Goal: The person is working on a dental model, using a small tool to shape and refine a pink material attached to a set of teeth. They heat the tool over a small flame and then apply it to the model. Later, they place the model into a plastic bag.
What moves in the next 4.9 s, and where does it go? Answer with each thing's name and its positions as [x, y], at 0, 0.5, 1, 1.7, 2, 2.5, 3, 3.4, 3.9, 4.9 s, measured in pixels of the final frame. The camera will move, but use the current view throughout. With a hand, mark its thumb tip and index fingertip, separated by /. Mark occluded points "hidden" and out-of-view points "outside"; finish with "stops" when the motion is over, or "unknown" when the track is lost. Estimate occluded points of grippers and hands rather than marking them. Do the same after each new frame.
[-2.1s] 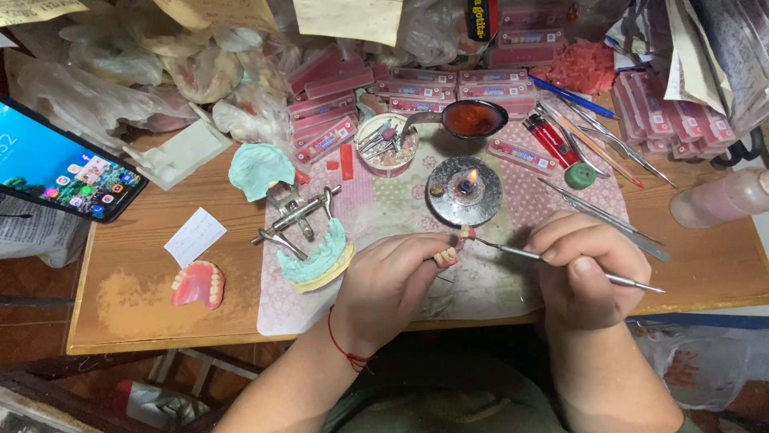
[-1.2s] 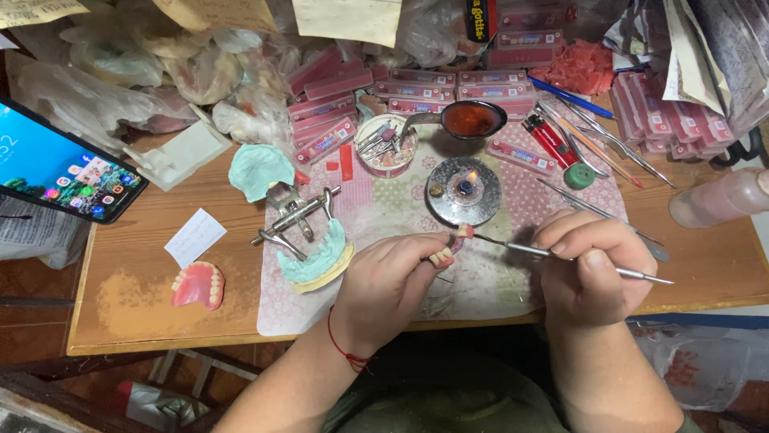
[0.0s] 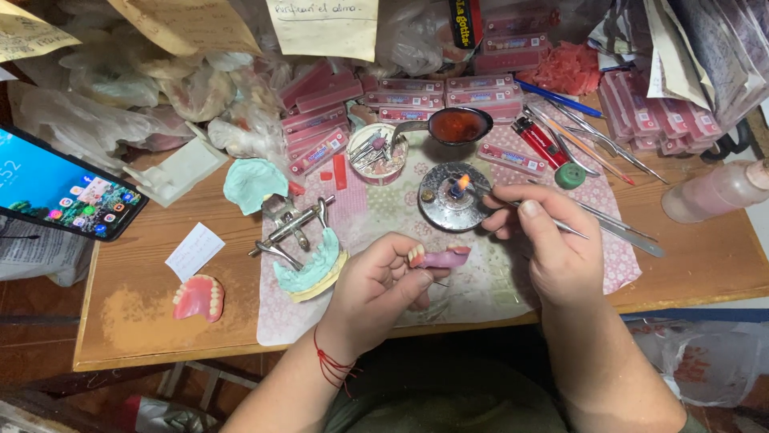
pink wax partial denture: [440, 259] [431, 251] [432, 259] [432, 260] [432, 259] [431, 260] [450, 264] [457, 266] [438, 260] [428, 260]
metal wax carving tool: [529, 210] [534, 223] [522, 290] [527, 280] [526, 284] [538, 264] [519, 215] [519, 218] [518, 218] [542, 275]
right hand: [519, 205]/[497, 196] [527, 222]/[507, 213] [532, 301]/[502, 285] [544, 291]/[510, 274] [538, 292]/[511, 281] [545, 266]/[517, 249] [514, 213]/[497, 200] [514, 213]/[497, 200] [513, 217]/[501, 205] [542, 283]/[527, 273]

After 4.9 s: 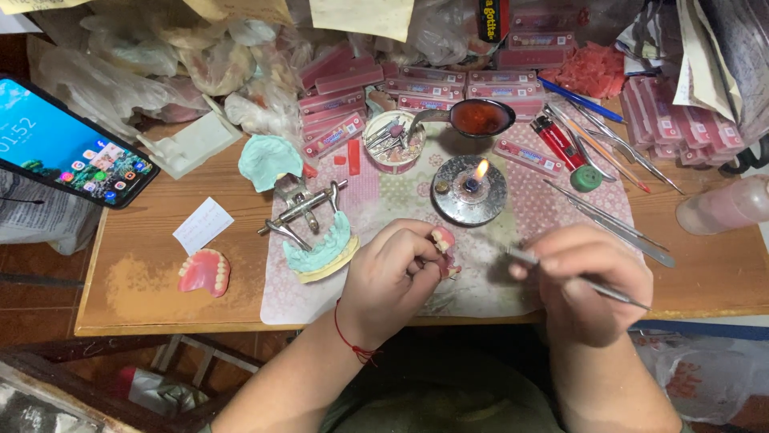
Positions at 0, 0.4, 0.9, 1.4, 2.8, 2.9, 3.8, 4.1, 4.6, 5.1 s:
metal wax carving tool: [562, 273] [542, 286] [551, 287] [548, 286] [529, 296] [528, 297] [497, 294] [495, 298] [499, 297] [506, 291]
left hand: [433, 260]/[435, 262] [435, 257]/[438, 259] [430, 256]/[435, 259] [433, 257]/[434, 263] [441, 254]/[423, 261] [443, 256]/[422, 261] [439, 280]/[423, 264] stops
right hand: [562, 281]/[547, 271] [540, 293]/[518, 291] [550, 293]/[531, 296] [554, 296]/[521, 286] [539, 311]/[502, 289] [537, 314]/[501, 294] [510, 313]/[482, 296] [508, 318]/[477, 298] [506, 315]/[484, 296] [517, 308]/[492, 279]

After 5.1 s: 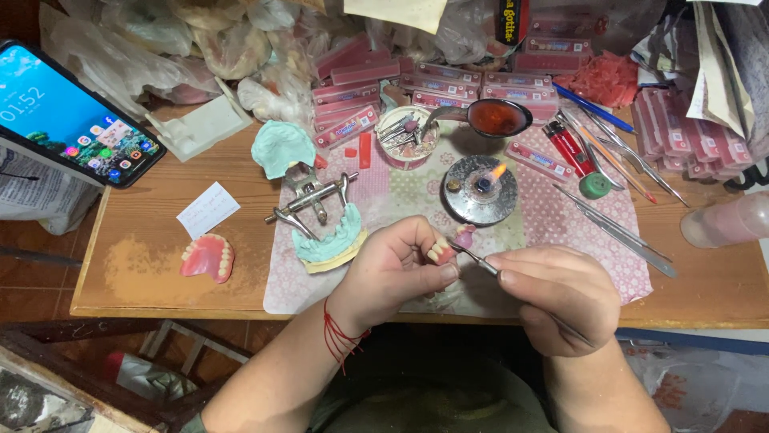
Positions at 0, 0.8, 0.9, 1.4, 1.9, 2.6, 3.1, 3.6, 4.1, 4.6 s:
pink wax partial denture: [452, 244] [450, 238] [450, 238] [455, 244] [447, 260] [452, 277] [477, 262] [471, 262] stops
metal wax carving tool: [521, 291] [525, 308] [528, 307] [544, 216] [548, 220] [552, 223] [564, 222] [574, 271] [575, 281] [571, 287]
left hand: [453, 276]/[437, 262] [452, 268]/[433, 257] [452, 268]/[431, 256] [440, 259]/[436, 261] [449, 308]/[444, 263] [439, 267]/[439, 257] [467, 255]/[469, 240] [465, 250]/[471, 248] stops
right hand: [532, 308]/[506, 278] [536, 330]/[507, 293] [543, 331]/[511, 296] [545, 218]/[530, 200] [550, 220]/[534, 204] [548, 223]/[534, 208] [558, 224]/[544, 204] [585, 273]/[567, 267] [576, 280]/[561, 275] [565, 285]/[552, 279]

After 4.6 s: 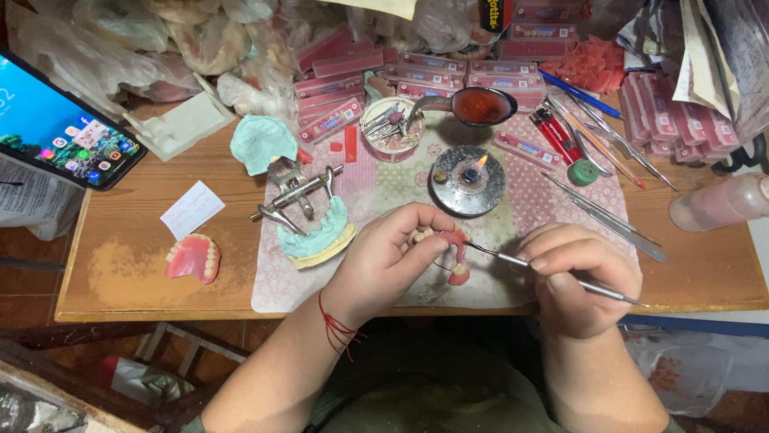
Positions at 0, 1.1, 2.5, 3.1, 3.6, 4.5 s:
pink wax partial denture: [455, 249] [453, 258] [448, 241] [464, 223] stops
metal wax carving tool: [556, 274] [561, 266] [538, 199] [544, 201] [566, 242] [566, 248]
left hand: [450, 237]/[454, 236] [447, 252]/[452, 246] [450, 234]/[450, 222] [458, 217]/[459, 202] [458, 213]/[462, 199] [455, 208]/[457, 212]
right hand: [550, 272]/[537, 267] [568, 269]/[549, 262] [531, 203]/[524, 184] [539, 203]/[531, 184] [574, 245]/[549, 238] [577, 251]/[555, 244]

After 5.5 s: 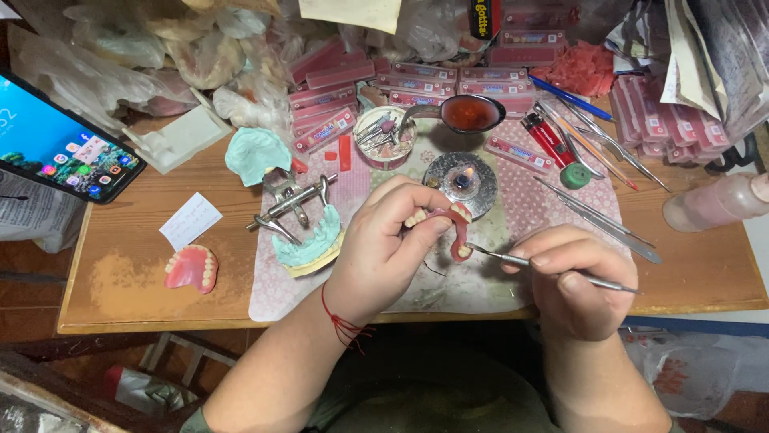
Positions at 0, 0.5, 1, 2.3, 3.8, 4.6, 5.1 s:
pink wax partial denture: [451, 225] [444, 221] [442, 217] [451, 251] [453, 236] [446, 235] [443, 237]
metal wax carving tool: [552, 268] [549, 269] [548, 271] [535, 210] [554, 275] [557, 276] [537, 295]
left hand: [444, 216]/[450, 213] [434, 211]/[439, 204] [431, 208]/[431, 202] [449, 255]/[448, 240] [439, 223]/[449, 214] [439, 235]/[438, 223] [441, 235]/[455, 224]
right hand: [562, 282]/[538, 267] [559, 282]/[535, 266] [556, 284]/[531, 269] [539, 210]/[516, 187] [560, 288]/[538, 277] [596, 302]/[544, 270] [557, 319]/[523, 286]

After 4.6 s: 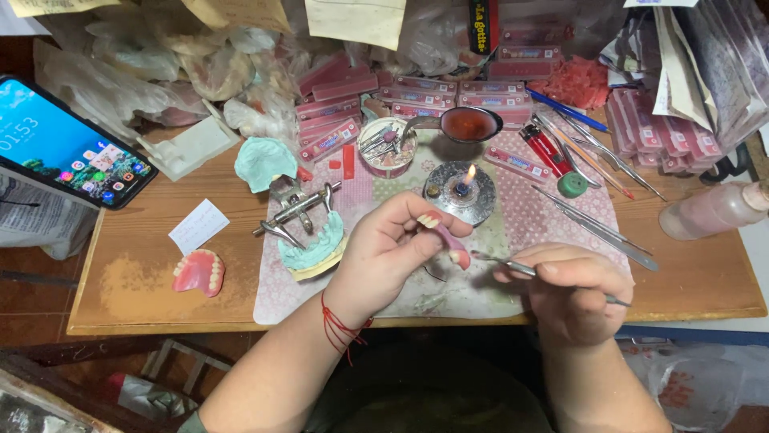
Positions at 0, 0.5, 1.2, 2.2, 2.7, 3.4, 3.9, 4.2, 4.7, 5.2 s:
pink wax partial denture: [447, 239] [444, 241] [451, 247] [449, 246] [452, 250] [454, 250] [462, 260] [469, 257] [462, 262] [454, 259]
metal wax carving tool: [554, 279] [534, 297] [524, 287] [526, 304] [521, 291] [520, 293] [529, 281] [542, 219] [531, 218] [531, 220]
left hand: [440, 239]/[439, 228] [442, 238]/[455, 229] [455, 247]/[461, 239] [451, 246]/[458, 241] [459, 251]/[458, 263] [464, 254]/[464, 265] [475, 267]/[467, 271] [462, 267]/[465, 250] [456, 265]/[454, 262] [455, 246]/[466, 263]
right hand: [591, 304]/[541, 273] [554, 320]/[521, 289] [541, 325]/[504, 281] [536, 328]/[516, 300] [528, 325]/[509, 282] [525, 330]/[507, 285] [554, 302]/[512, 265] [549, 222]/[527, 200] [530, 219]/[513, 198] [530, 221]/[513, 200]

